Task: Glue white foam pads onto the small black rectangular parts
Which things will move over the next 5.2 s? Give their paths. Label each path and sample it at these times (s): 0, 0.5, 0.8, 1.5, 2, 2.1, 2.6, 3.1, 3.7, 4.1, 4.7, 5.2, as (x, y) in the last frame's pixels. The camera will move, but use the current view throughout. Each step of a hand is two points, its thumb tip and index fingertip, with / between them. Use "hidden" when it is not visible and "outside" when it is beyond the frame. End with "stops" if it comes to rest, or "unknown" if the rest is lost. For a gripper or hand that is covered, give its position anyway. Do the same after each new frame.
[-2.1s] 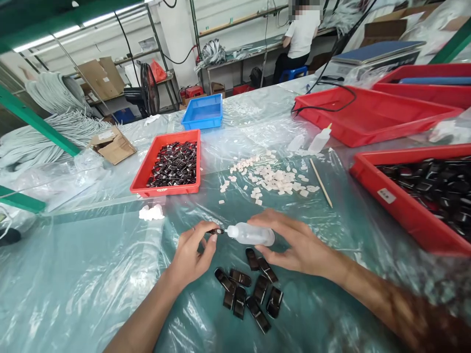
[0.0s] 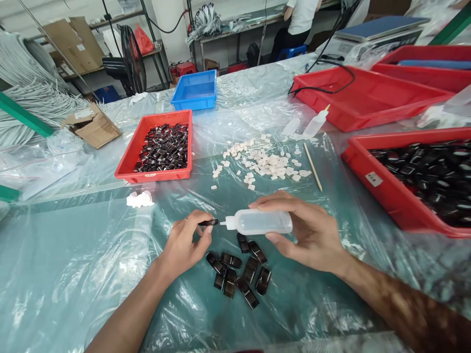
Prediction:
translucent glue bottle: (260, 222) (249, 217) (248, 219) (252, 234) (264, 227) (271, 205) (250, 202) stops
small black rectangular part: (209, 223) (205, 214) (208, 220) (212, 226) (212, 226) (211, 224) (202, 217) (207, 220) (222, 236) (237, 256) (236, 266) (221, 233)
small white foam pad: hidden hidden hidden hidden hidden hidden hidden hidden hidden (251, 265) (248, 263) (231, 230)
left hand: (208, 225)/(213, 222) (206, 218)/(210, 210) (211, 220)/(208, 221) (214, 225)/(216, 227) (215, 227)/(216, 226) (215, 225)/(213, 225) (206, 219)/(204, 219) (211, 221)/(209, 220) (225, 240)/(227, 237) (246, 262)/(240, 259) (242, 262)/(244, 267) (226, 237)/(227, 232)
right hand: (262, 229)/(255, 210) (253, 229)/(249, 210) (253, 229)/(247, 211) (259, 241)/(247, 233) (266, 231)/(259, 215) (273, 215)/(272, 198) (244, 212)/(246, 194) (244, 185)/(246, 182) (265, 195)/(272, 197) (252, 275)/(251, 270) (253, 276)/(246, 281) (260, 262)/(246, 240)

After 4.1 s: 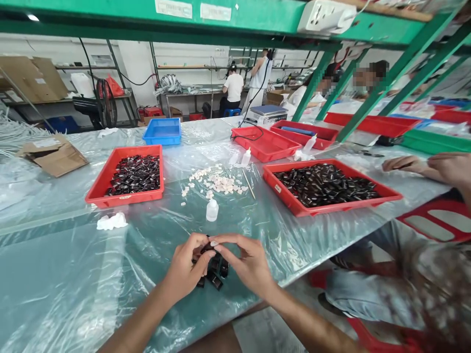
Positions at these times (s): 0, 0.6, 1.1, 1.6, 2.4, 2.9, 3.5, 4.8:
small black rectangular part: (205, 246) (204, 249) (193, 233) (180, 236) (174, 231) (175, 224) (174, 229) (173, 233)
small white foam pad: (213, 242) (212, 245) (200, 230) hidden hidden hidden hidden hidden
left hand: (211, 249)/(207, 249) (209, 249)/(210, 252) (196, 236)/(197, 232) (189, 236)/(185, 235) (181, 230)/(178, 228) (184, 223)/(182, 224) (183, 225)/(180, 231) (179, 228)/(180, 236)
right hand: (214, 251)/(213, 244) (215, 250)/(210, 250) (221, 247)/(211, 233) (261, 226)/(254, 225) (254, 222)/(254, 222) (260, 222)/(253, 224) (252, 220)/(252, 221) (233, 159)/(236, 159)

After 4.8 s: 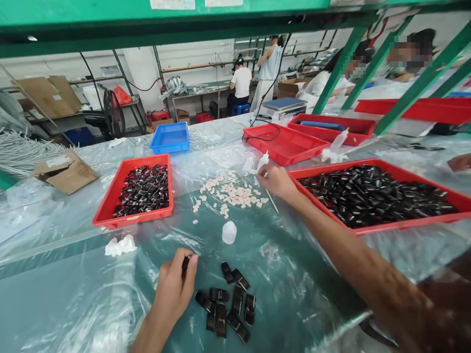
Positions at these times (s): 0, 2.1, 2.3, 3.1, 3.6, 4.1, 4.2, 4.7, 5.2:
small black rectangular part: (185, 265) hidden hidden (183, 286) (162, 261) hidden hidden hidden hidden
small black rectangular part: (227, 273) (227, 273) (227, 273) (227, 273) (227, 273) (227, 273) (227, 273) (227, 273) (218, 266)
left hand: (192, 259)/(193, 267) (228, 290)/(220, 306) (223, 293)/(225, 308) (198, 284)/(186, 281) (180, 248)/(166, 253) (142, 158)/(134, 145) (156, 165)/(145, 146) (217, 270)/(220, 271) unknown

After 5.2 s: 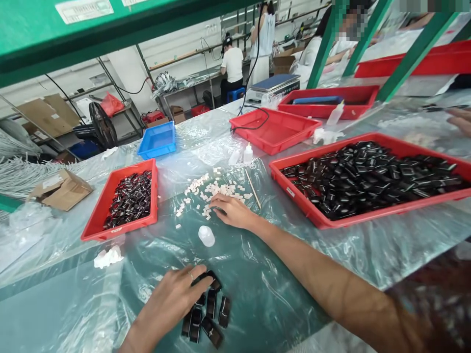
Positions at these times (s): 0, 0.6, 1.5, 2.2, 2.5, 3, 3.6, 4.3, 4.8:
translucent glue bottle: (207, 236) (207, 236) (199, 251) (198, 255) (195, 260) (195, 263) (200, 242) (192, 258) (191, 267)
small black rectangular part: (196, 273) (185, 266) (173, 265) (176, 264) (177, 265) (180, 265) (178, 265) (167, 268) (171, 272)
right hand: (216, 208)/(209, 209) (219, 243)/(206, 233) (203, 258)/(195, 248) (201, 262)/(188, 251) (199, 268)/(184, 259) (202, 266)/(182, 265) (202, 249)/(195, 239) (193, 270)/(188, 254) (194, 275)/(183, 265)

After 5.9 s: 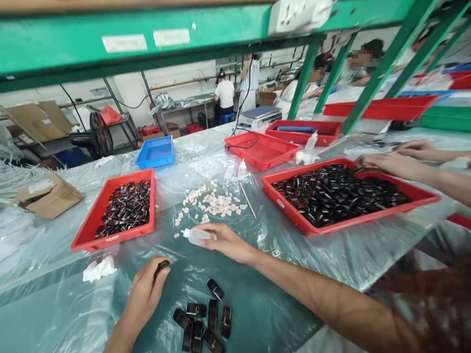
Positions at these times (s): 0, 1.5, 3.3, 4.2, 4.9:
small black rectangular part: (162, 266) (183, 280) (189, 289) hidden (175, 294)
small white foam pad: hidden hidden (194, 283) hidden (182, 291)
left hand: (166, 269)/(174, 263) (185, 283)/(194, 274) (191, 287)/(195, 290) unknown
right hand: (201, 238)/(191, 236) (209, 232)/(212, 233) (235, 193)/(237, 185) (243, 194)/(246, 190) (200, 270)/(198, 275)

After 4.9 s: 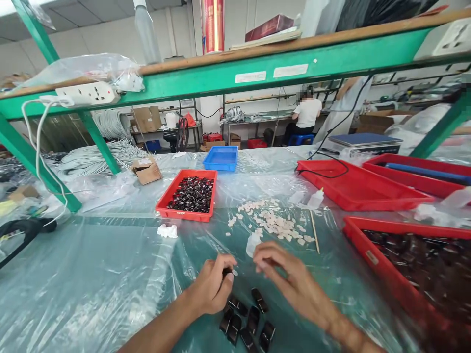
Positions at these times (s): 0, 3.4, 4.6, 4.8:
left hand: (229, 274)/(236, 265) (233, 279)/(231, 267) (200, 198)/(201, 199) (209, 222)/(207, 231)
right hand: (261, 261)/(257, 265) (262, 248)/(268, 252) (286, 224)/(293, 227) (285, 224)/(292, 228)

